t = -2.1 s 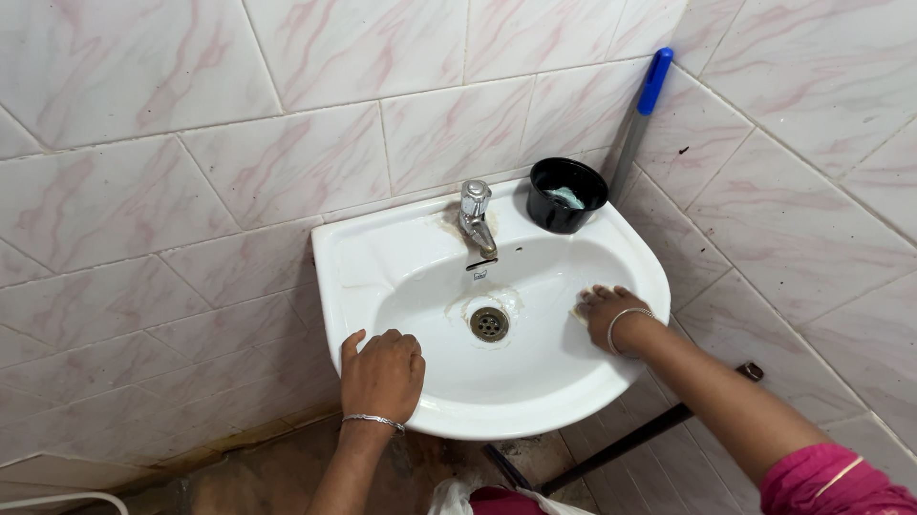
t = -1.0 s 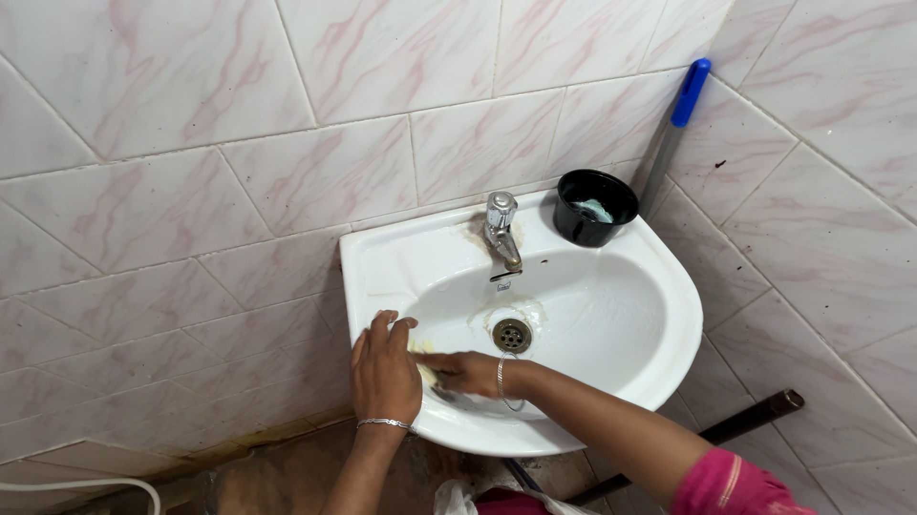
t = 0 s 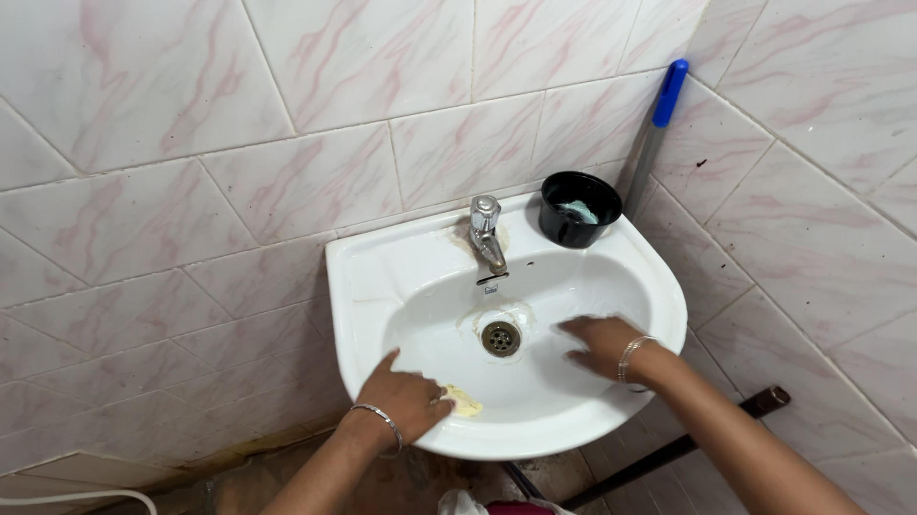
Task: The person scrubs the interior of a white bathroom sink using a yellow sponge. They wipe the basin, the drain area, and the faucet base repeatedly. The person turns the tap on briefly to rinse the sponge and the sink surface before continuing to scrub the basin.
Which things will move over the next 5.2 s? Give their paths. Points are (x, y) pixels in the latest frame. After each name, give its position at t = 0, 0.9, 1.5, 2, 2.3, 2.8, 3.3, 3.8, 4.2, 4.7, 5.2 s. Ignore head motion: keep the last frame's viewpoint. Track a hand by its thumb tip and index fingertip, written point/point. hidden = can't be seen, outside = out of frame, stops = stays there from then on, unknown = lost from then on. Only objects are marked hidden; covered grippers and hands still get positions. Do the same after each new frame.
yellow sponge: (460, 402) (534, 393) (514, 413) (500, 418) (593, 370) (514, 408) (438, 415) (548, 399) (519, 403) (423, 411) (531, 398)
left hand: (452, 401)/(441, 405) (524, 403)/(522, 380) (510, 409)/(513, 399) (498, 415)/(501, 407) (589, 373)/(592, 363) (508, 407)/(513, 394) (433, 412)/(434, 403) (539, 401)/(542, 387) (521, 407)/(520, 393) (418, 414)/(422, 400) (533, 403)/(530, 389)
right hand: (572, 359)/(561, 327) (586, 324)/(582, 322) (612, 323)/(607, 321) (619, 322)/(613, 320) stops

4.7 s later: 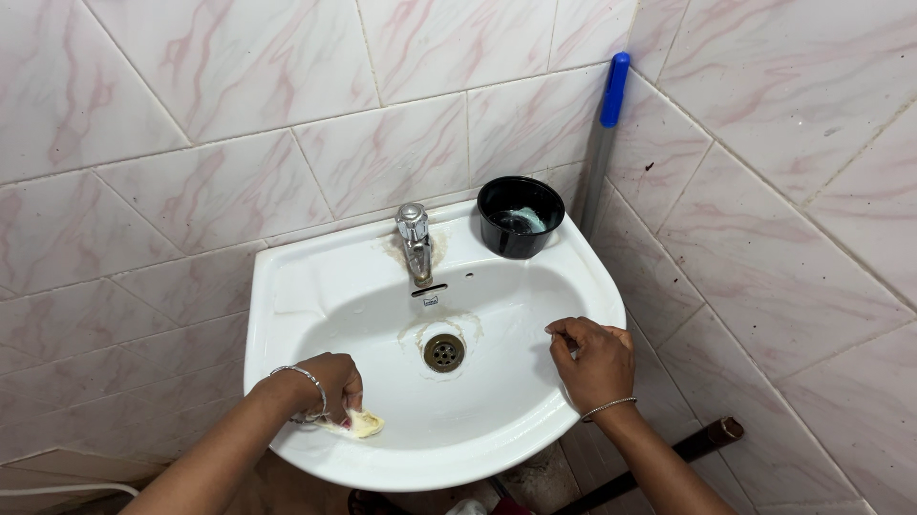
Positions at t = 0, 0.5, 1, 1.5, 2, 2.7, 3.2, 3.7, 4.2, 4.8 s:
yellow sponge: (354, 423) (468, 414) (490, 399) (358, 371) (468, 394) (457, 400) (472, 412) (431, 417) (387, 423) (506, 404)
left hand: (348, 426)/(355, 412) (468, 420)/(468, 405) (493, 405)/(491, 388) (345, 368)/(348, 357) (460, 377)/(472, 375) (459, 380)/(462, 385) (479, 411)/(491, 396) (340, 390)/(346, 375) (406, 415)/(394, 412) (508, 415)/(517, 393)
right hand: (553, 337)/(550, 335) (552, 336)/(550, 333) (550, 336)/(548, 333) (549, 337)/(548, 333) (547, 337)/(545, 333) (547, 342)/(544, 338) (542, 346)/(541, 343) (531, 341)/(533, 336) (534, 329)/(537, 327) (534, 328)/(538, 327)

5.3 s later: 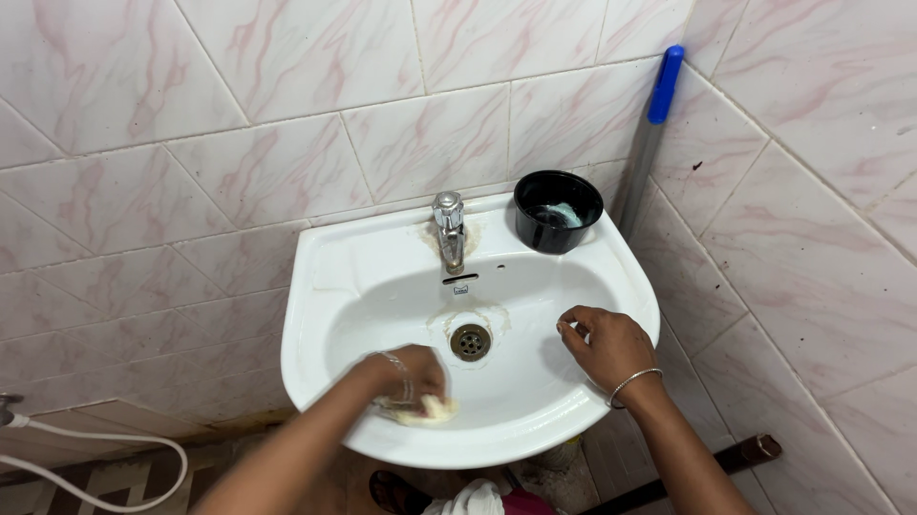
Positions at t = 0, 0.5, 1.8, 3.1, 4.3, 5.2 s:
yellow sponge: (427, 412) (382, 408) (593, 309) (603, 309) (581, 376) (548, 395)
left hand: (426, 416)/(440, 402) (382, 405)/(386, 402) (584, 320)/(593, 311) (592, 312)/(602, 299) (565, 375)/(580, 362) (529, 391)/(546, 382)
right hand: (561, 329)/(565, 329) (564, 329)/(566, 328) (609, 291)/(606, 284) (627, 276)/(623, 275) (619, 285)/(618, 279) (613, 303)/(604, 294)

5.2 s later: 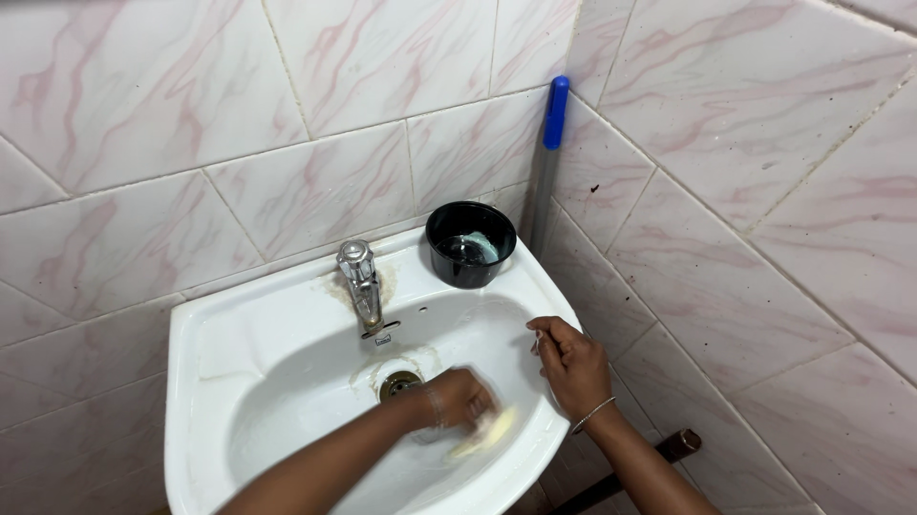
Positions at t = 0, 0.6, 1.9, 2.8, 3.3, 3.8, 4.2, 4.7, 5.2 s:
yellow sponge: (487, 432) (516, 400) (524, 349) (517, 405) (509, 314) (469, 456) (505, 323) (447, 464) (498, 426)
left hand: (467, 432)/(483, 418) (507, 403)/(521, 384) (521, 352)/(521, 335) (507, 405)/(520, 390) (505, 314)/(503, 298) (467, 449)/(485, 433) (502, 327)/(502, 314) (440, 456)/(462, 445) (481, 415)/(503, 407)
right hand: (538, 335)/(528, 326) (543, 333)/(533, 326) (541, 309)/(530, 280) (548, 308)/(524, 289) stops

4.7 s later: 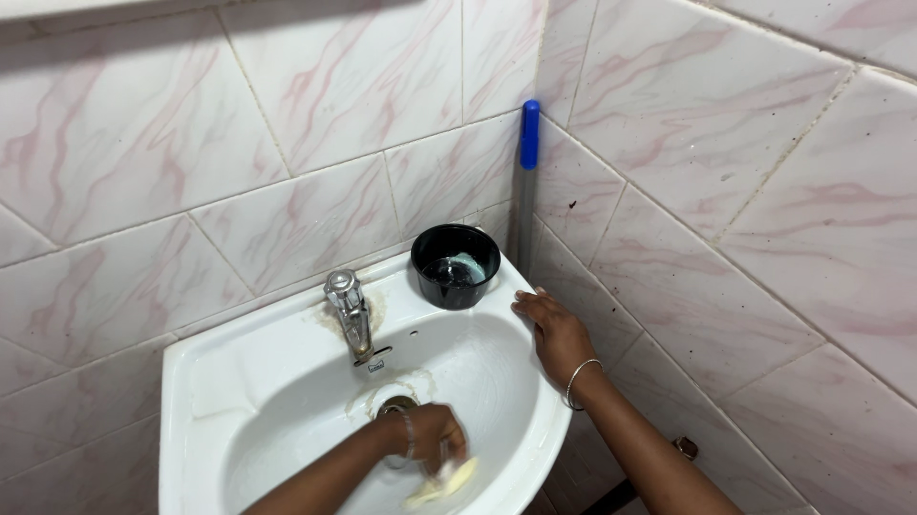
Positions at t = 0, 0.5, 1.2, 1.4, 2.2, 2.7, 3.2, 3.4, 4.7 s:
yellow sponge: (446, 482) (495, 441) (516, 367) (430, 491) (363, 488) (493, 383) (434, 458) (509, 364) (402, 506)
left hand: (438, 475)/(460, 463) (478, 431)/(499, 421) (505, 378)/(517, 362) (416, 474)/(439, 466) (358, 482)/(380, 475) (478, 389)/(490, 380) (432, 448)/(447, 444) (494, 373)/(509, 364) (390, 502)/(414, 489)
right hand: (540, 321)/(516, 307) (542, 321)/(518, 305) (542, 321)/(520, 306) (541, 321)/(519, 307) (525, 336)/(513, 323) (523, 338)/(514, 331) stops

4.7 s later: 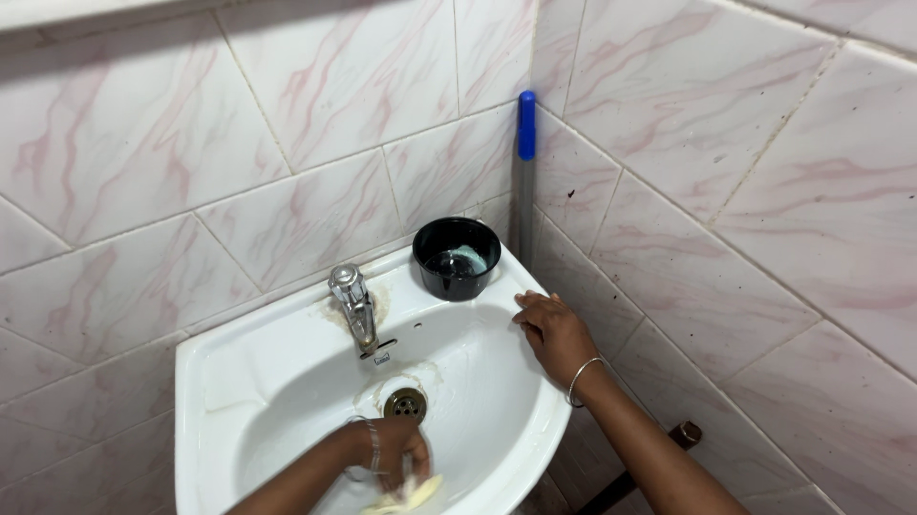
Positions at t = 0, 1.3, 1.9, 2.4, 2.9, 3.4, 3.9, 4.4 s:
yellow sponge: (408, 496) (486, 441) (533, 374) (335, 505) (501, 419) (440, 453) (345, 480) (507, 356)
left hand: (396, 493)/(419, 479) (457, 438)/(482, 440) (530, 379)/(541, 363) (335, 509)/(363, 496) (480, 422)/(501, 412) (452, 431)/(458, 430) (347, 466)/(344, 466) (487, 374)/(503, 372)
right hand: (525, 326)/(517, 321) (538, 323)/(522, 319) stops

